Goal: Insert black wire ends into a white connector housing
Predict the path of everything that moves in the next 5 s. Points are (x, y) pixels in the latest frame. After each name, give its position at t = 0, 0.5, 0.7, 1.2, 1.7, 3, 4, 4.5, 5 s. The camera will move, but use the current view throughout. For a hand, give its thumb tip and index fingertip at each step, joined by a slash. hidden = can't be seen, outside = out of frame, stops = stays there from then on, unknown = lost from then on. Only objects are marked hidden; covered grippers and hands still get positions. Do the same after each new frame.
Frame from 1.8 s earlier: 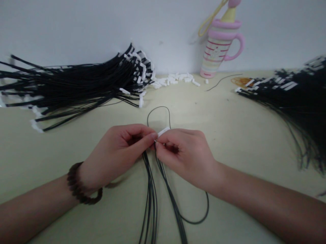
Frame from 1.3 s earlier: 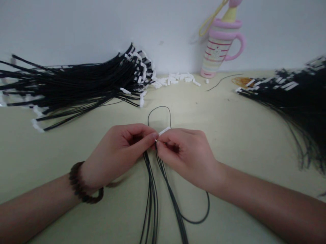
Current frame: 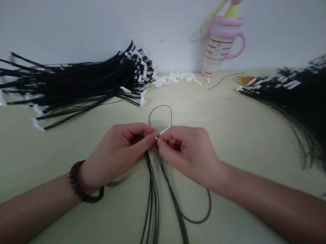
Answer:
left hand: (159, 137)/(162, 137) (159, 136)/(161, 138) (159, 137)/(159, 141) (159, 135)/(161, 140) (159, 133)/(159, 142) (161, 137)/(162, 147) (160, 139)/(161, 148) stops
right hand: (162, 143)/(163, 150) (162, 143)/(162, 150) (162, 143)/(162, 150) (161, 144)/(162, 150) (165, 143)/(161, 149) (165, 145)/(167, 155) (164, 145)/(168, 154) (164, 146)/(170, 157) (164, 145)/(164, 151)

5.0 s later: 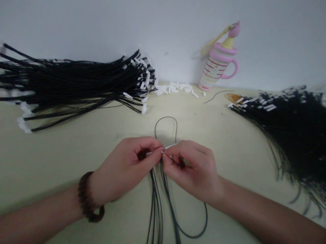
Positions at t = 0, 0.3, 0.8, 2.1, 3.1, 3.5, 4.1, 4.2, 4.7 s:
left hand: (163, 152)/(164, 161) (163, 153)/(161, 162) (163, 155)/(161, 163) (163, 155)/(159, 164) (163, 156)/(159, 165) (162, 156)/(159, 166) (163, 155)/(160, 165) (163, 155)/(160, 165) (161, 156)/(158, 166)

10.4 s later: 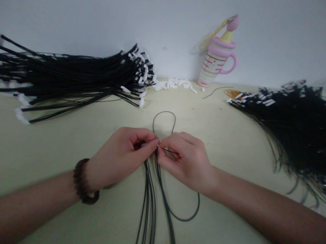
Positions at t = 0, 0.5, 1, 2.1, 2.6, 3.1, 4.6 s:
left hand: (158, 144)/(158, 153) (159, 140)/(158, 149) (159, 139)/(159, 146) (159, 140)/(160, 145) (160, 140)/(159, 146) (159, 143)/(159, 147) (158, 140)/(154, 151)
right hand: (162, 149)/(163, 154) (162, 148)/(163, 152) (163, 146)/(160, 147) (162, 147)/(162, 152) (161, 147)/(162, 152) (163, 145)/(161, 148) (161, 144)/(156, 143)

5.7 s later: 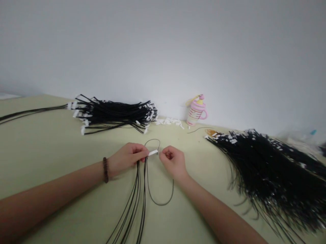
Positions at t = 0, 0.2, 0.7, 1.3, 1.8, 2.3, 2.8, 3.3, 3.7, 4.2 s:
right hand: (161, 154)/(162, 157) (161, 151)/(161, 155) (165, 151)/(164, 147) (160, 156)/(160, 158) (160, 157)/(161, 159) (161, 158)/(160, 160) (162, 158)/(162, 162) (162, 157)/(161, 160) (160, 160)/(160, 162) (158, 162)/(158, 164)

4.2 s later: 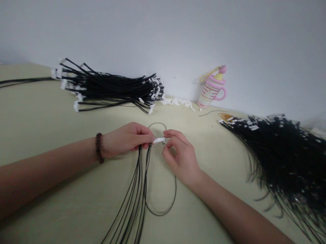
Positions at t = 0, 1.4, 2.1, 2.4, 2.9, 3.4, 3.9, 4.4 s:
black wire harness with white connectors: (148, 155) (150, 150) (145, 185) (148, 155) (151, 152) stops
left hand: (156, 140)/(150, 149) (158, 135)/(153, 142) (159, 176)/(153, 176) (158, 142)/(152, 147) (158, 137)/(153, 143) stops
right hand: (167, 148)/(166, 151) (167, 143)/(164, 144) (174, 134)/(171, 130) (189, 132)/(188, 124) (154, 149)/(153, 157) (154, 151)/(154, 158) (156, 152)/(155, 157) (163, 154)/(159, 150)

